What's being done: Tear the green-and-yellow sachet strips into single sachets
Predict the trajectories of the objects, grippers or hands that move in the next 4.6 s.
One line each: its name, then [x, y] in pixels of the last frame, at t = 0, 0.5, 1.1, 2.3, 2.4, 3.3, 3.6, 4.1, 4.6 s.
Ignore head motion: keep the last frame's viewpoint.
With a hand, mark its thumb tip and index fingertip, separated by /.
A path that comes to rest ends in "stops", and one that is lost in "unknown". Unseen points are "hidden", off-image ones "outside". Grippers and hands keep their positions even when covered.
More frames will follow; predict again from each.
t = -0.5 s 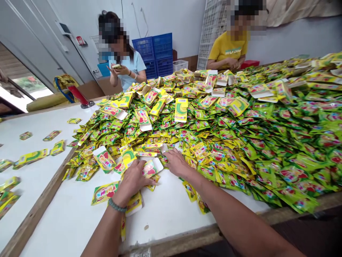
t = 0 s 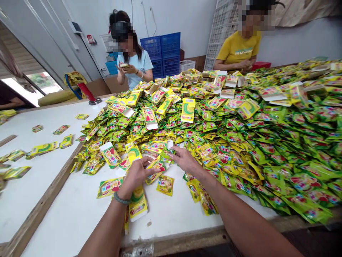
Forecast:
small yellow-green printed carton: [154, 171] [156, 168] [154, 170] [154, 172] [153, 170] [156, 172] [145, 166] [148, 170] [156, 176]
yellow sachet: [165, 185] [165, 185] [165, 185] [165, 185] [165, 185] [165, 185] [165, 185] [167, 161] [171, 167]
left hand: [159, 169]/[155, 165] [159, 164]/[157, 160] [156, 164]/[156, 157] [156, 165]/[157, 157] [156, 164]/[157, 157] [160, 165]/[161, 158] [148, 160]/[148, 154] [152, 163]/[152, 158] [160, 168]/[161, 161]
right hand: [170, 153]/[168, 151] [170, 153]/[171, 152] [168, 157]/[171, 158] [166, 164]/[168, 165] [166, 161]/[168, 163] [160, 158]/[159, 159] [164, 162]/[166, 158] [165, 158]/[164, 157] [167, 161]/[165, 161]

